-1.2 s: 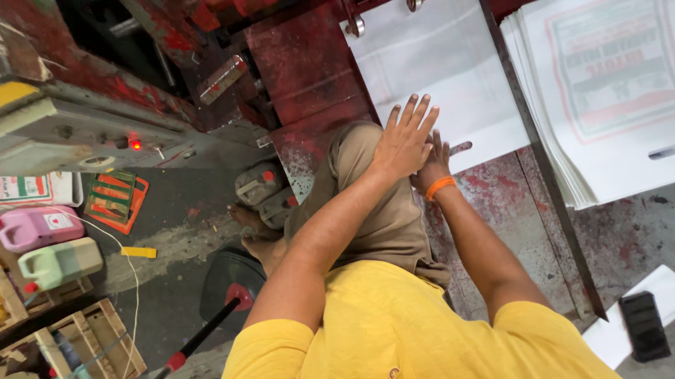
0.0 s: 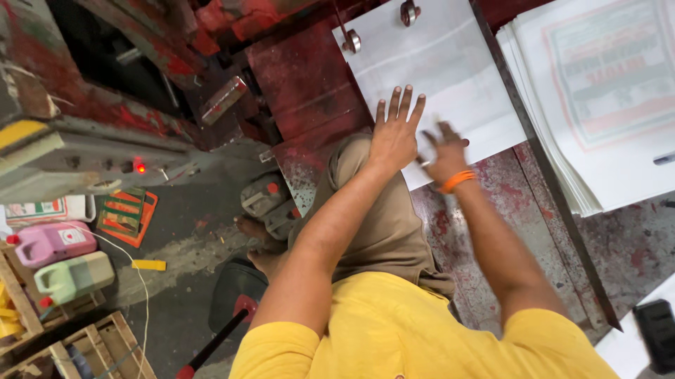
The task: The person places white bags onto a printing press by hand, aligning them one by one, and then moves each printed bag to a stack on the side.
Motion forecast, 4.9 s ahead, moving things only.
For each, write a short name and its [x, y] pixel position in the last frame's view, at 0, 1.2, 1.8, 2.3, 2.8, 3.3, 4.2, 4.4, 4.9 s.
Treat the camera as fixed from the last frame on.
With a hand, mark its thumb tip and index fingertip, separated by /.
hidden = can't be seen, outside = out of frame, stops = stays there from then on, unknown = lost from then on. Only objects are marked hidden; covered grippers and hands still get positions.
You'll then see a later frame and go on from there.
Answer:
white printed bag: [610, 95] [417, 57] hidden hidden hidden hidden hidden hidden hidden
white printed bag: hidden [609, 91] [444, 113] [409, 42] hidden hidden hidden hidden hidden
white printed bag: hidden hidden [604, 91] [606, 87] [458, 112] [416, 53] hidden hidden hidden
white printed bag: hidden hidden hidden hidden [605, 92] [608, 88] [432, 87] [409, 51] hidden
white printed bag: hidden hidden hidden hidden hidden hidden [608, 97] [608, 90] [444, 121]
left hand: [406, 134]/[419, 96] [396, 142]/[384, 125] [410, 132]/[402, 107] [398, 141]/[389, 128] [412, 133]/[402, 116] [407, 158]/[394, 145] [425, 186]/[418, 154] [424, 187]/[408, 177] [433, 173]/[440, 138]
right hand: [417, 158]/[424, 132] [510, 128]/[556, 107] [412, 193]/[412, 172] [529, 148]/[579, 119] [419, 187]/[420, 168] [515, 134]/[561, 112] [446, 143]/[452, 123] [533, 149]/[584, 125] [422, 205]/[422, 178]

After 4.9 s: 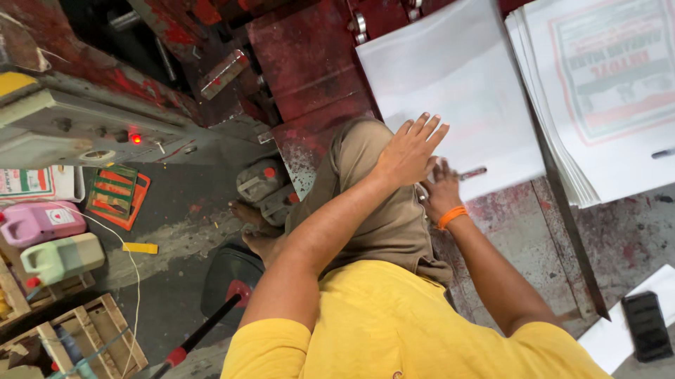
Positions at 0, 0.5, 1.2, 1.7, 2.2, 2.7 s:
white printed bag: [449, 105] [424, 40] hidden hidden hidden hidden
white printed bag: [612, 86] [612, 84] [437, 80] [409, 10] hidden hidden
white printed bag: hidden hidden [611, 86] [602, 79] [443, 76] [412, 18]
left hand: [435, 158]/[445, 123] [415, 165]/[410, 162] [431, 153]/[435, 132] [423, 168]/[417, 162] [427, 135]/[440, 93] [415, 135]/[407, 131]
right hand: [421, 192]/[422, 165] [535, 141]/[585, 115] [411, 169]/[419, 136] [522, 150]/[548, 124] [412, 173]/[415, 142] [532, 149]/[563, 121]

